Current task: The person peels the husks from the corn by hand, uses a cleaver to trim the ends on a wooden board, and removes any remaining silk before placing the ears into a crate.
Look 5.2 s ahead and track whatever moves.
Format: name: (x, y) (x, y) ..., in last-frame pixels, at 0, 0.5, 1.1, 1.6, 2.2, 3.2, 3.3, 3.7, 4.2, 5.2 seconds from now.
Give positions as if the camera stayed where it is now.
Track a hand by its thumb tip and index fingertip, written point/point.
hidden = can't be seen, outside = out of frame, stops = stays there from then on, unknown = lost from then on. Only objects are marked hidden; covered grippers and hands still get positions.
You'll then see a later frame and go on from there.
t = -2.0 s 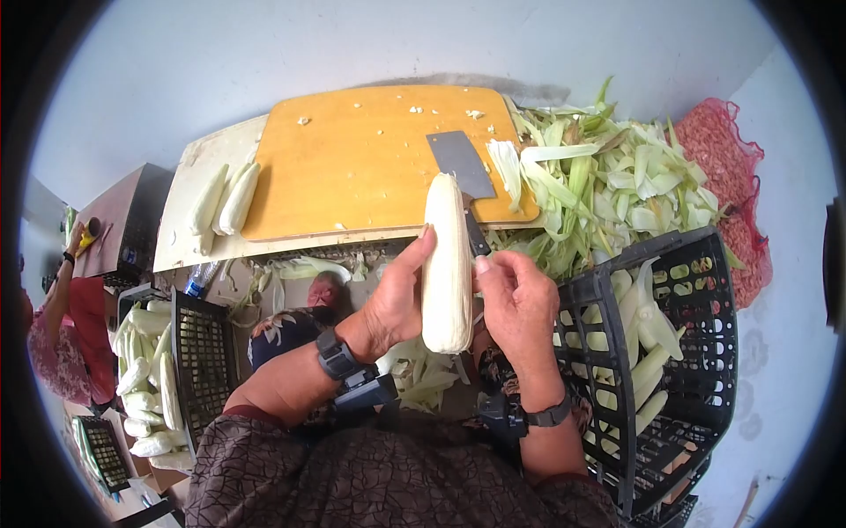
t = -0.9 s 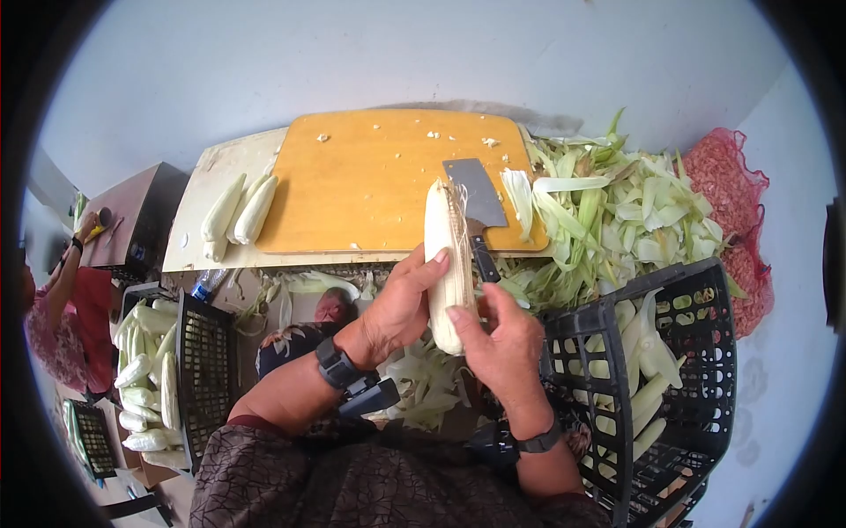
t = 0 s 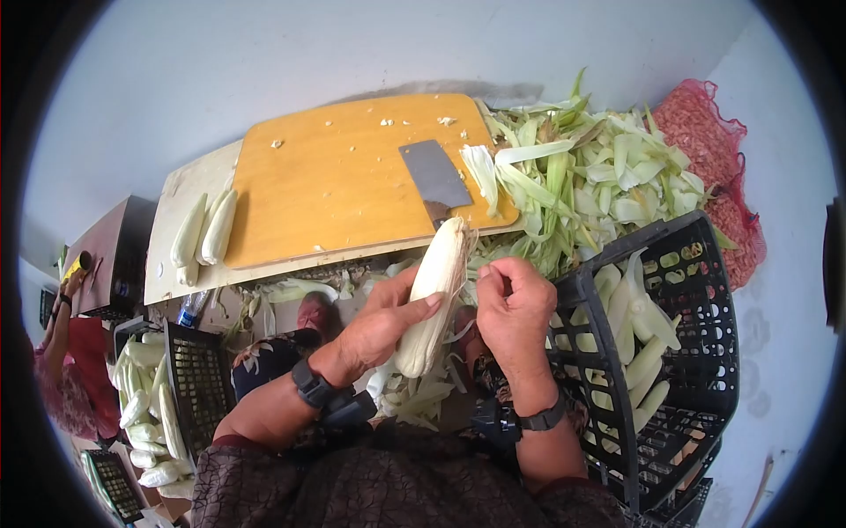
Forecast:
peeled pale corn ear with silk: (434, 298) (397, 256) (414, 248) (382, 225) (141, 220) (179, 248) (179, 247) (180, 234) stops
left hand: (441, 301)/(450, 275) (390, 246)/(405, 239) (421, 262)/(416, 235) (374, 230)/(369, 200) (142, 225)/(131, 209) (177, 255)/(168, 245) (176, 257)/(164, 251) (176, 266)/(171, 264) (166, 258)/(174, 266) (452, 214)/(476, 178)
right hand: (479, 274)/(490, 275) (400, 329)/(442, 274) (406, 313)/(432, 275) (403, 315)/(419, 281) (413, 320)/(425, 307) (415, 324)/(425, 312) (416, 325)/(426, 312) (417, 327)/(430, 319) (419, 327)/(432, 322) (417, 347)/(420, 347)

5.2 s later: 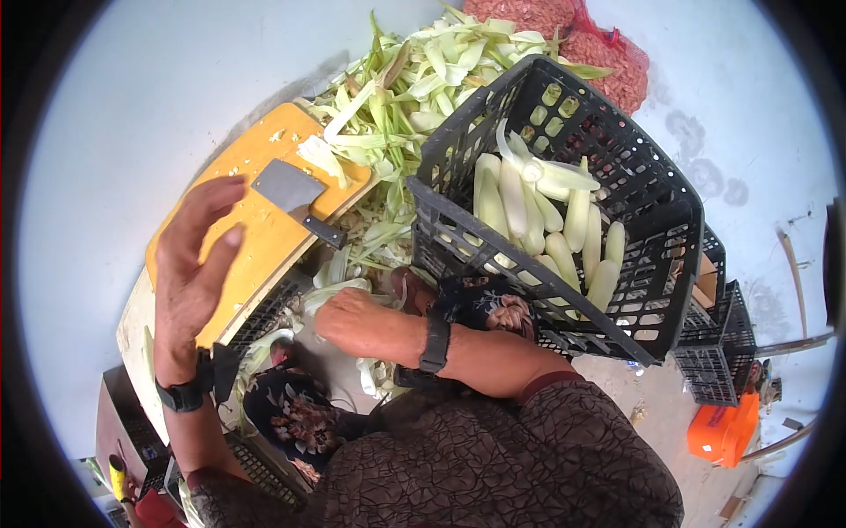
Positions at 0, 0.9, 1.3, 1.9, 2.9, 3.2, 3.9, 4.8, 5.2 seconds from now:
corn ear with loose pale husks: (555, 177) (555, 177) (555, 177) (559, 181) (570, 87) (432, 73) (247, 239) (238, 260) (234, 258)
left hand: (231, 228)/(234, 191) (579, 143)/(556, 136) (559, 166)/(548, 164) (531, 187)/(541, 174) (552, 75)/(561, 73) (347, 74)/(372, 55) (222, 291)/(236, 249) (198, 293)/(222, 280) (213, 290)/(231, 282)
right hand: (334, 331)/(337, 330) (333, 347)/(336, 345) (347, 341)/(343, 335) (368, 380)/(361, 364) (354, 347)/(349, 338) (346, 307)/(345, 301) (270, 235)/(271, 222) (245, 252)/(250, 241) (237, 279)/(249, 257)

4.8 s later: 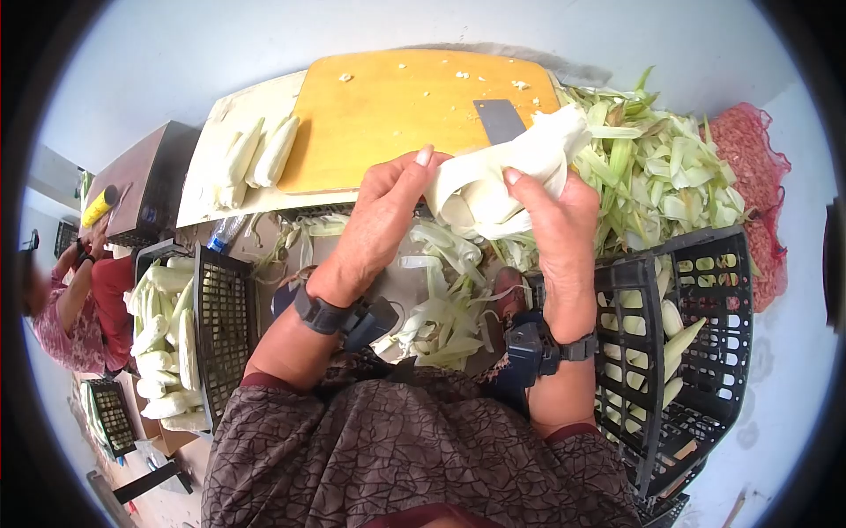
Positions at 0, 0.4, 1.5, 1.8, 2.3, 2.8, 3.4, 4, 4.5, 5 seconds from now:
corn ear with loose pale husks: (509, 174) (500, 167) (435, 163) (429, 152) (393, 144) (398, 153) (369, 144) (367, 137) (392, 146) (300, 137)
left hand: (433, 157)/(459, 168) (439, 167)/(457, 176) (452, 174)/(461, 163) (421, 141)/(443, 135) (409, 146)/(423, 131) (412, 160)/(425, 139) (362, 126)/(390, 121) (385, 138)/(387, 120) (422, 155)/(409, 135) (289, 120)/(312, 112)
right hand: (516, 174)/(516, 166) (483, 185)/(497, 176) (533, 161)/(513, 172) (568, 157)/(543, 174) (511, 175)/(503, 181) (487, 205)/(484, 144) (494, 211)/(488, 203) (498, 186)/(519, 177) (436, 218)/(463, 223) (457, 237)/(480, 255)

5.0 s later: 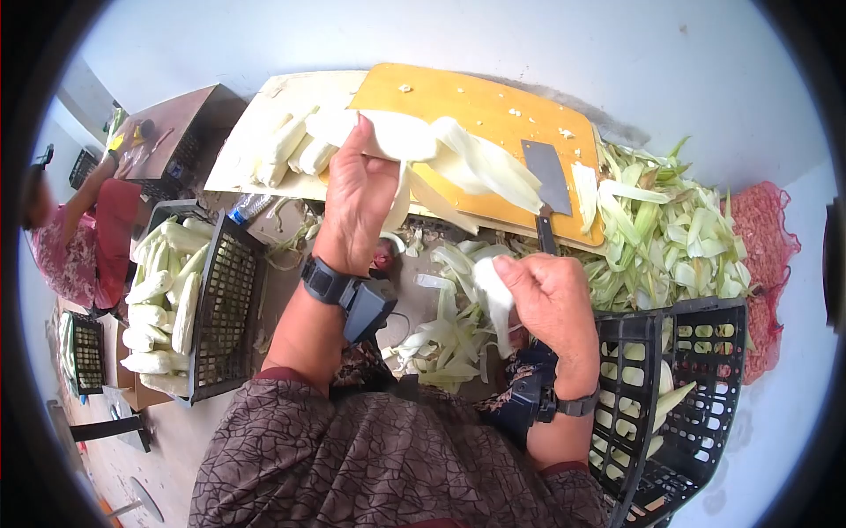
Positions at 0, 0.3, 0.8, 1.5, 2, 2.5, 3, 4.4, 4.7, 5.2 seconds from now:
corn ear with loose pale husks: (373, 135) (431, 161) (450, 178) (391, 145) (469, 166) (463, 173) (445, 177) (419, 336) (423, 333) (459, 310)
left hand: (362, 116)/(383, 114) (424, 140)/(434, 133) (448, 157)/(467, 157) (384, 118)/(397, 116) (464, 161)/(480, 146) (444, 161)/(487, 149) (389, 144)/(483, 146) (431, 365)/(461, 340) (429, 359)/(453, 335) (441, 350)/(475, 304)
right hand: (501, 265)/(516, 285) (463, 243)/(498, 217) (482, 223)/(470, 233) (456, 301)/(478, 304) (488, 244)/(525, 222) (459, 264)/(480, 247) (458, 273)/(470, 254) (493, 320)/(474, 307) (483, 311)/(471, 301) (480, 284)/(479, 279)

